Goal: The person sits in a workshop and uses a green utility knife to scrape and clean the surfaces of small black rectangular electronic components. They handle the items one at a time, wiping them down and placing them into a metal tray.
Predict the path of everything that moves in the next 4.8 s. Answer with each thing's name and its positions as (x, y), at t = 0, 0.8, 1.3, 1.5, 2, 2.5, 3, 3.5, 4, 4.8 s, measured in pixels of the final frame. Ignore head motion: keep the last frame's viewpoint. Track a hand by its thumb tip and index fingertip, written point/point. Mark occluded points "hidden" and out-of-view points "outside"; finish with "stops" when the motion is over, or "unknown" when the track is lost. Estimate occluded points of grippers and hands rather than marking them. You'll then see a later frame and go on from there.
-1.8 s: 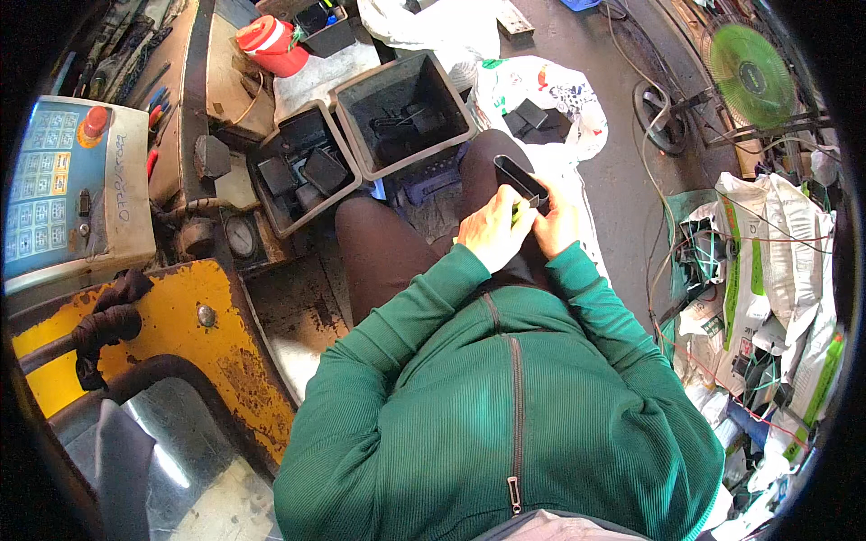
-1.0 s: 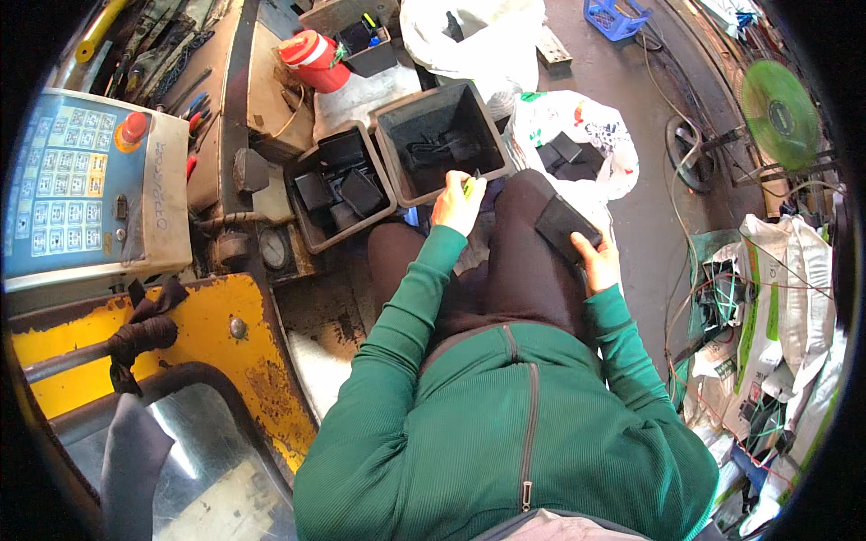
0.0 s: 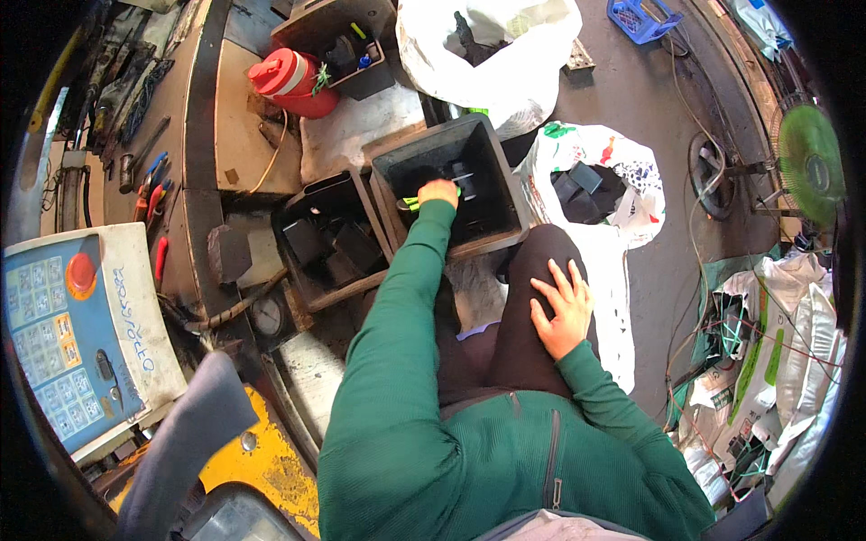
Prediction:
green utility knife: (417, 202) (441, 305) (460, 347) (454, 358) (401, 57) (479, 384) (528, 361) (514, 302) (518, 292) (320, 238)
black plastic case: hidden (563, 281) (593, 358) (621, 350) (588, 332) (582, 295) (580, 310) (573, 316) (578, 314) hidden
thin black plastic sprue: hidden (543, 279) (540, 355) (549, 337) (463, 88) hidden hidden hidden hidden hidden
left hand: (446, 188)/(443, 191) (492, 319)/(479, 296) (500, 370)/(506, 355) (497, 347)/(505, 334) (409, 76)/(381, 47) (504, 342)/(495, 325) (547, 368)/(541, 357) (539, 306)/(533, 296) (541, 295)/(529, 287) (341, 241)/(321, 219)
right hand: (537, 305)/(537, 284) (520, 306)/(594, 239) (602, 370)/(625, 305) (656, 358)/(621, 310) (601, 326)/(592, 312) (581, 288)/(577, 278) (593, 297)/(586, 282) (599, 294)/(592, 279) (595, 292)/(588, 276) (555, 294)/(536, 281)

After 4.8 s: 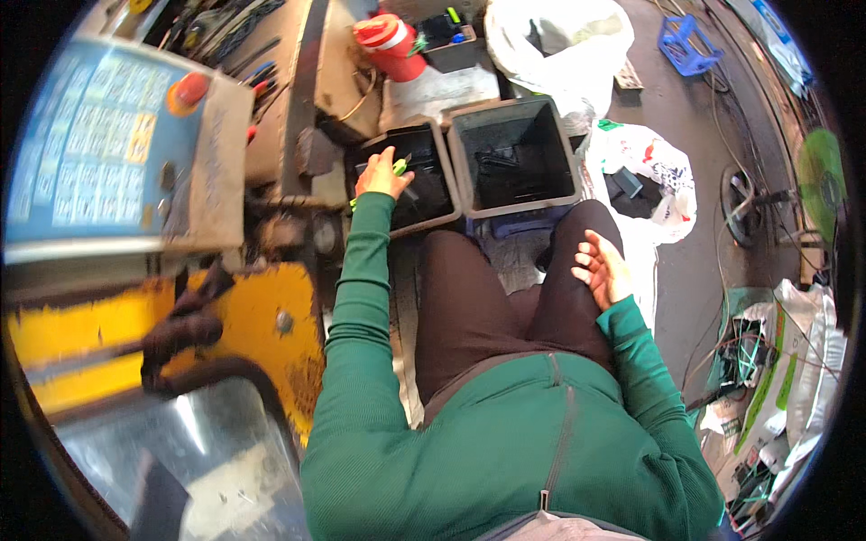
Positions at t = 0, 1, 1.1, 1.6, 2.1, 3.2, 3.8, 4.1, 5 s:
green utility knife: (398, 168) (547, 185) (573, 237) (596, 293) (482, 220) (575, 313) (583, 294) (578, 284) (399, 183)
black plastic case: hidden (583, 153) (614, 181) (633, 255) (647, 286) (620, 285) (625, 282) (624, 286) hidden
thin black plastic sprue: hidden hidden (568, 179) (619, 271) (564, 146) hidden hidden hidden hidden
left hand: (417, 172)/(401, 152) (558, 189)/(558, 170) (582, 236)/(589, 211) (607, 280)/(613, 268) (524, 191)/(514, 187) (587, 325)/(584, 308) (598, 290)/(590, 279) (595, 288)/(588, 277) (408, 203)/(402, 174)
right hand: (604, 241)/(587, 233) (586, 205)/(601, 186) (597, 206)/(610, 182) (647, 253)/(652, 225) (672, 277)/(653, 250) (628, 273)/(628, 265) (635, 265)/(633, 256) (628, 268)/(627, 257) (599, 247)/(587, 240)

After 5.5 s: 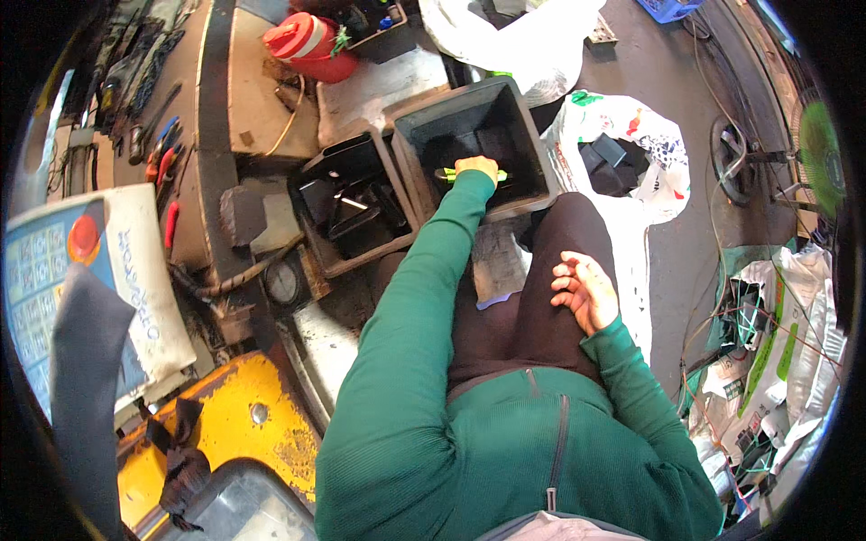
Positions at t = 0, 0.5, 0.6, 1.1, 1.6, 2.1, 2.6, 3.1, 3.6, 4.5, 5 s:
green utility knife: (474, 174) (456, 148) (443, 156) (472, 331) (347, 195) (557, 322) (579, 326) (512, 243) (497, 223) (463, 181) (509, 330)
black plastic case: hidden (474, 149) (473, 154) (599, 294) (584, 294) (609, 299) (601, 318) (611, 297) hidden hidden hidden
black plastic case: hidden (515, 167) (525, 174) (520, 288) (368, 185) (382, 212) stops
black plastic case: hidden hidden hidden hidden hidden hidden hidden hidden hidden (515, 165) (595, 313)
left hand: (487, 175)/(485, 173) (460, 156)/(452, 151) (453, 163)/(441, 159) (482, 306)/(488, 301) (367, 191)/(359, 193) (568, 336)/(559, 311) (596, 333)/(581, 314) (527, 242)/(515, 244) (474, 159)/(473, 164) (487, 189)/(482, 177) (539, 338)/(537, 325)
right hand: (583, 267)/(566, 257) (583, 268)/(574, 244) (577, 257)/(583, 222) (606, 250)/(564, 270) (606, 293)/(617, 269) (607, 315)/(631, 290) (598, 330)/(623, 309) (612, 309)/(634, 281) (591, 240)/(613, 210) (600, 236)/(597, 216) (616, 307)/(609, 291)

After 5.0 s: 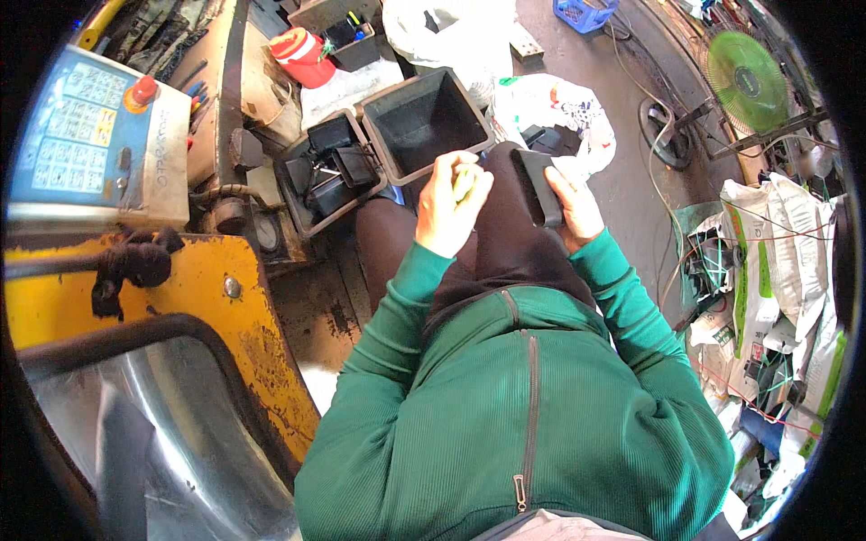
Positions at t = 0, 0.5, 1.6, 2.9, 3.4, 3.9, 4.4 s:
green utility knife: (463, 184) (520, 240) (392, 125) hidden hidden (113, 460) (110, 462)
black plastic case: (537, 187) (539, 196) (559, 183) (602, 129) hidden hidden hidden
yellow sliding machine door with window: (162, 372) (162, 372) (162, 372) (259, 496) outside stops
left hand: (490, 189)/(484, 172) (530, 243)/(518, 226) (403, 109)/(395, 108) (175, 522)/(151, 512) unknown
right hand: (551, 172)/(543, 169) (553, 184)/(551, 174) (568, 188)/(532, 182) (599, 137)/(644, 100) (497, 182)/(489, 161) stops

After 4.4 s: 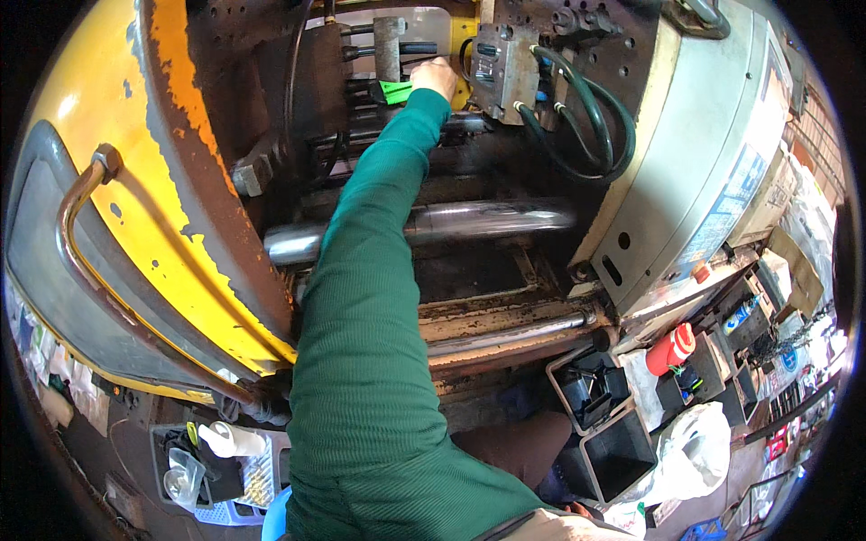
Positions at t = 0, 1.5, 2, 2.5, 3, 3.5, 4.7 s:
green utility knife: (395, 92) (309, 285) (374, 242) (641, 368) (562, 492) (548, 504) hidden
yellow sliding machine door with window: (122, 250) (154, 273) (223, 262) (374, 233) (558, 308) stops
black plastic case: hidden (643, 511) outside outside outside outside outside
black plastic case: hidden (644, 464) (656, 505) (653, 521) (629, 514) (598, 518) (589, 386)
left hand: (441, 69)/(431, 68) (118, 332)/(121, 281) (155, 284)/(217, 273) (574, 265)/(636, 251) (620, 506)/(620, 509) (595, 506)/(599, 505) (595, 380)/(594, 373)
right hand: (563, 509)/(574, 503) (672, 516)/(684, 469) outside/(683, 517) outside/(679, 534) outside/(668, 516) outside/(634, 533) outside/(593, 540)

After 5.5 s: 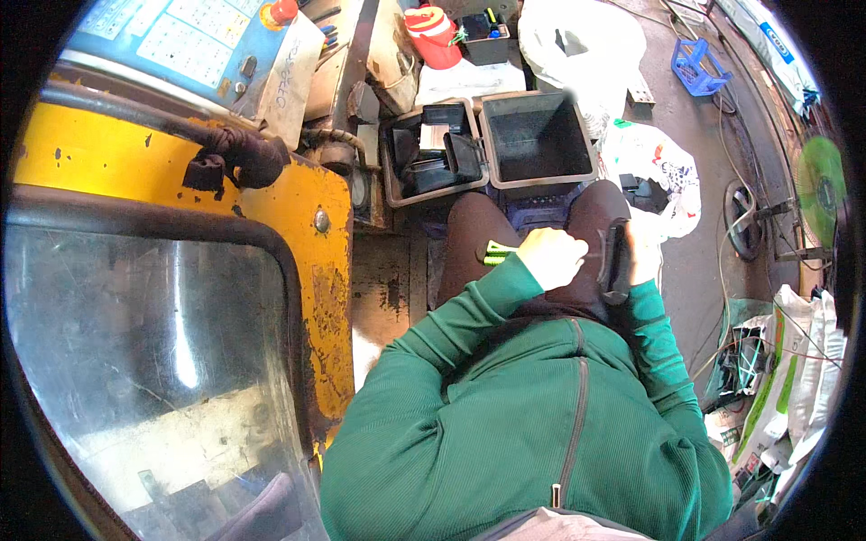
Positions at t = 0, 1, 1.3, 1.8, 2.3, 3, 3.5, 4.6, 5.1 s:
green utility knife: (503, 253) (539, 282) (551, 293) (575, 276) (580, 271) (559, 220) (455, 160) (601, 180) hidden
black plastic case: (616, 261) (632, 268) (645, 239) (629, 255) (624, 256) (618, 269) (567, 150) hidden hidden
black plastic case: (463, 157) (463, 157) (463, 157) (463, 157) (463, 157) (463, 157) (466, 154) (599, 293) (644, 266)
left hand: (587, 262)/(577, 256) (618, 246)/(622, 228) (623, 254)/(619, 244) (590, 283)/(587, 269) (600, 281)/(593, 270) (581, 221)/(569, 215) (468, 162)/(452, 164) (621, 195)/(615, 195) (611, 44)/(606, 20)
right hand: (625, 228)/(626, 227) (660, 229)/(600, 228) (672, 234)/(644, 213) (641, 243)/(641, 228) (633, 241)/(645, 228) (628, 252)/(628, 243) (605, 163)/(592, 161) (603, 300)/(601, 269) (660, 252)/(652, 237)

